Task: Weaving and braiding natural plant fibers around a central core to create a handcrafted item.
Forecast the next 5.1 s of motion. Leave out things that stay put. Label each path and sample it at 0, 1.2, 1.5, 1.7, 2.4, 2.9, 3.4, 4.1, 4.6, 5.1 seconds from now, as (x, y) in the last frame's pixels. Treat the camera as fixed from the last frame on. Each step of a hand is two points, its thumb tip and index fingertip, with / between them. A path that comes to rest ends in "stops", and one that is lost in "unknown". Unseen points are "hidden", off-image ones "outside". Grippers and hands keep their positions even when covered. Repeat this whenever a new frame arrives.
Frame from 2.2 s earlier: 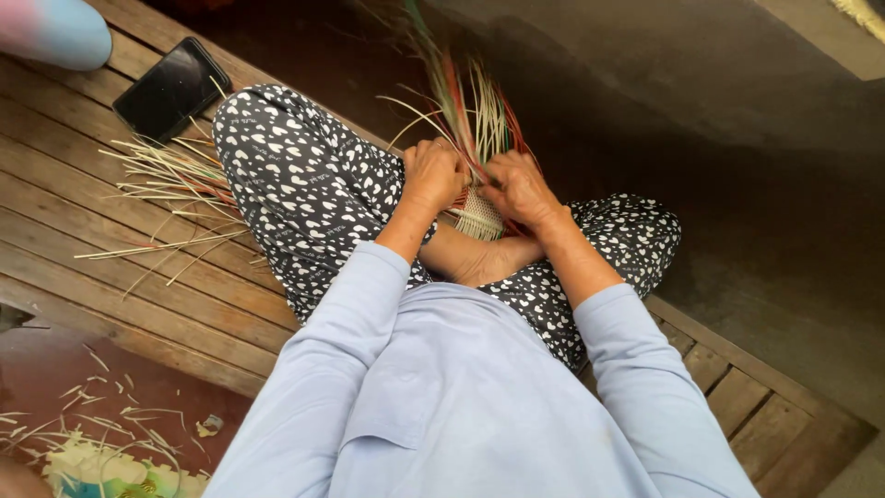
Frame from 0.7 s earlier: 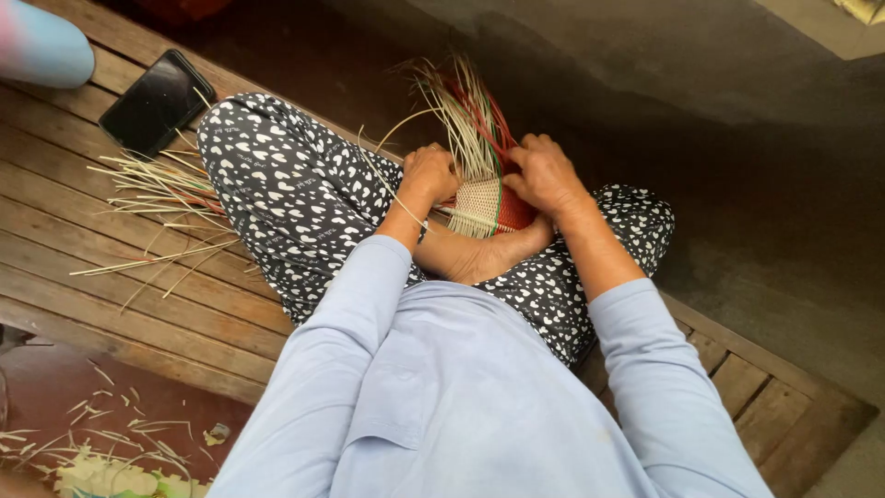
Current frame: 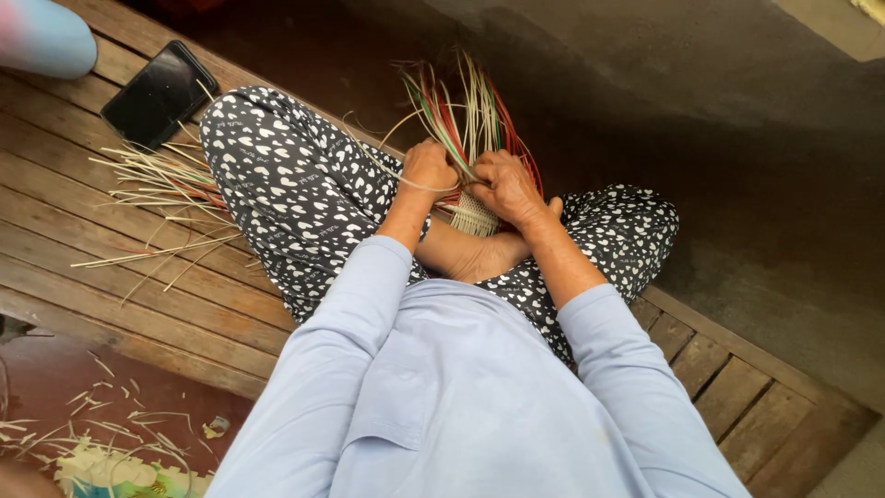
left hand: (448, 168)/(445, 165) (455, 172)/(451, 170) (459, 171)/(453, 171) (460, 169)/(452, 169) (455, 168)/(453, 172) (473, 171)/(466, 175) (471, 174)/(465, 176) (465, 175)/(463, 177) (467, 170)/(464, 176) (483, 172)/(477, 175)
right hand: (467, 189)/(476, 187) (477, 175)/(476, 170) (473, 172)/(477, 168) (472, 189)/(481, 187) (473, 174)/(481, 170) (472, 162)/(477, 158) (482, 193)/(495, 187) (484, 193)/(499, 189) (479, 176)/(491, 170) (480, 154)/(486, 153)

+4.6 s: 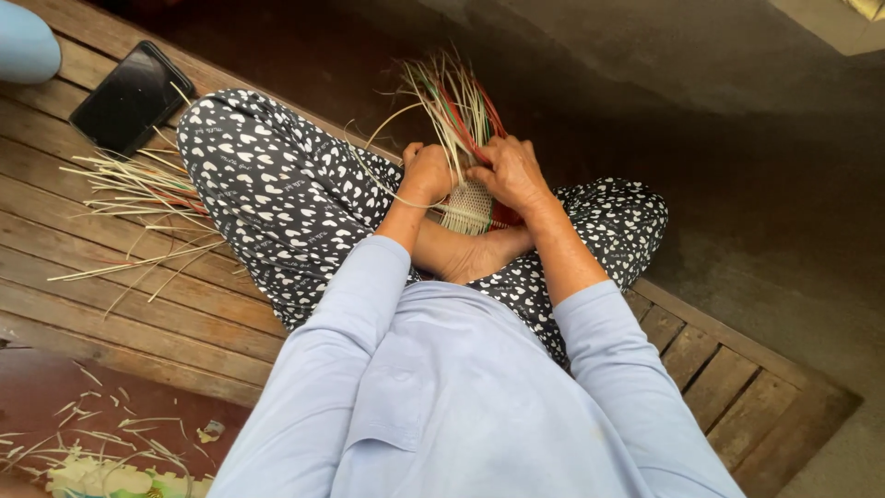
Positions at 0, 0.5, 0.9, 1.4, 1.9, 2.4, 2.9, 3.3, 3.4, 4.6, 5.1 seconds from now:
left hand: (454, 167)/(452, 173) (471, 169)/(465, 172) (471, 165)/(464, 168) (466, 168)/(454, 171) (474, 171)/(467, 169) (471, 158)/(459, 162) (480, 155)/(472, 170) (447, 143)/(444, 145) (461, 152)/(452, 150) (472, 165)/(466, 168) (474, 171)/(463, 171)
right hand: (467, 174)/(479, 167) (467, 151)/(474, 150) (473, 191)/(483, 187) (473, 166)/(486, 163) (475, 162)/(484, 158) (479, 181)/(488, 178) (478, 154)/(489, 150) (485, 174)/(497, 167) (483, 161)/(494, 156) (483, 167)/(492, 166) (476, 156)/(486, 152)

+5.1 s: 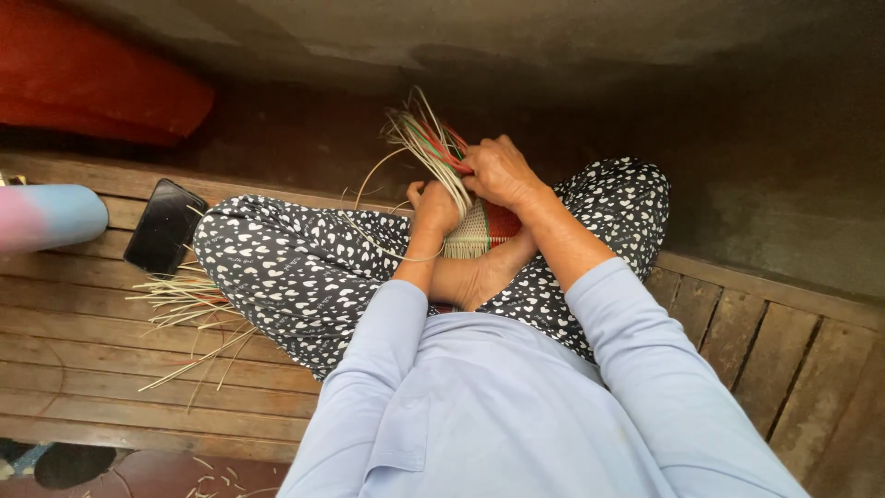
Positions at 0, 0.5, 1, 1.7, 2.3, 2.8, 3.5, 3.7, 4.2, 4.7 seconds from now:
left hand: (467, 195)/(458, 198) (466, 192)/(457, 198) (467, 191)/(459, 195) (474, 186)/(463, 192) (474, 183)/(465, 191) (483, 190)/(467, 184) (472, 173)/(456, 180) (477, 179)/(461, 182) (476, 178)/(472, 188) (479, 181)/(469, 185)
right hand: (459, 184)/(467, 177) (474, 205)/(482, 194) (475, 189)/(487, 181) (470, 181)/(481, 173) (475, 175)/(481, 169) (484, 184)/(491, 181) (477, 190)/(483, 184) (485, 187)/(493, 182) (479, 176)/(484, 176) (487, 196)/(488, 189)

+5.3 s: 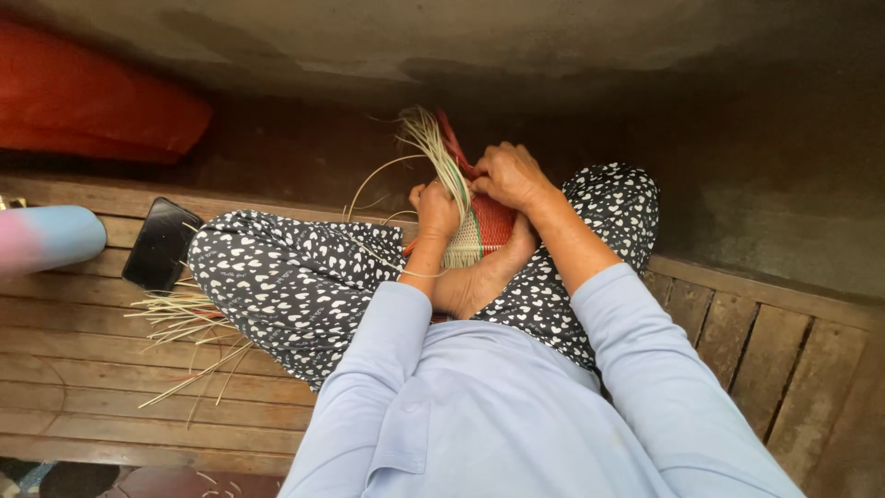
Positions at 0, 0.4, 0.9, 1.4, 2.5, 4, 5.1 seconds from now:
left hand: (468, 188)/(466, 196) (475, 190)/(464, 202) (469, 191)/(461, 201) (472, 193)/(470, 196) (470, 183)/(465, 186) (471, 178)/(466, 183) (423, 137)/(425, 140)
right hand: (471, 184)/(478, 182) (480, 189)/(482, 186) (474, 185)/(477, 184) (467, 175)/(472, 175) (476, 179)/(479, 179) (480, 177)/(472, 167) (430, 186)/(443, 154)

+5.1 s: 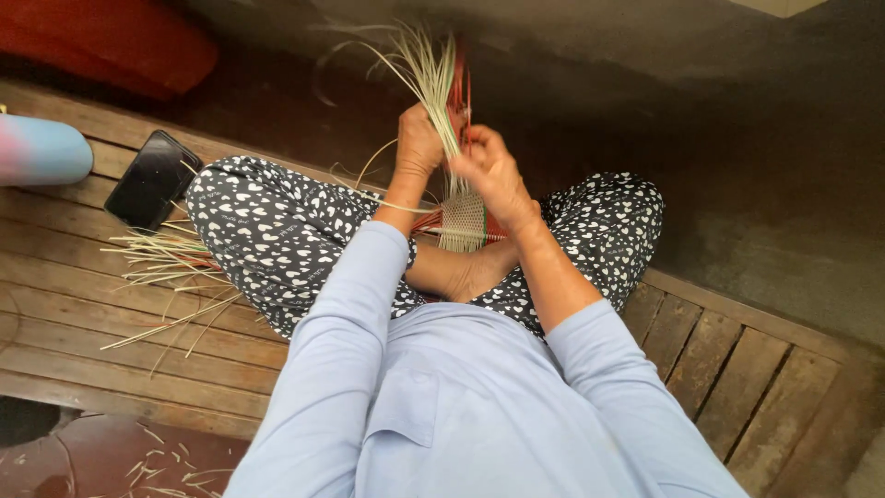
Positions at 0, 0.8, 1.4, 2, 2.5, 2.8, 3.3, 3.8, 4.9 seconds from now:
red and cream woven fiber piece: (463, 198) (469, 201) (474, 209) (477, 205) (480, 203) (484, 211) stops
left hand: (445, 115)/(445, 118) (480, 102)/(479, 65) (427, 54)/(424, 25) (345, 28)/(345, 24) unknown
right hand: (451, 161)/(467, 133) (481, 236)/(477, 228) (553, 293)/(535, 280) (567, 328)/(562, 347) (627, 431)/(608, 438) (609, 270)/(609, 276) (486, 194)/(482, 160) (481, 198)/(480, 156) (511, 199)/(497, 200)

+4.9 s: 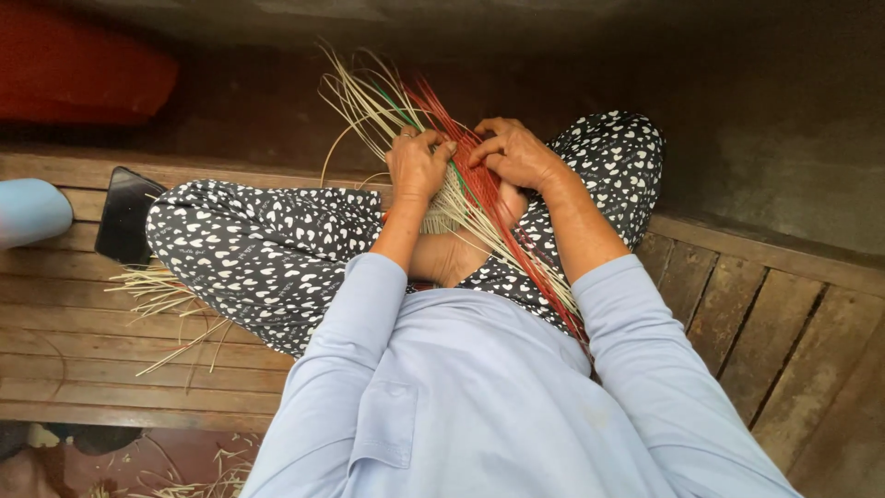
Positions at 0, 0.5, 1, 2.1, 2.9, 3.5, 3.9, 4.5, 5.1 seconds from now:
red and cream woven fiber piece: (458, 184) (456, 182) (453, 180) (452, 178) (451, 177) stops
left hand: (453, 145)/(443, 146) (454, 145)/(450, 148) (455, 144)/(453, 151) (453, 143)/(453, 146) (428, 118)/(417, 108) (460, 149)/(451, 106) (487, 175)/(493, 161) (482, 161)/(491, 146) (469, 112)/(456, 122)
right hand: (485, 161)/(471, 165) (467, 157)/(471, 158) (464, 159)/(469, 159) (464, 161)/(463, 156) (482, 130)/(464, 117) (463, 129)/(457, 125) (557, 40)/(554, 40) (456, 115)/(457, 112) (468, 111)/(462, 117)

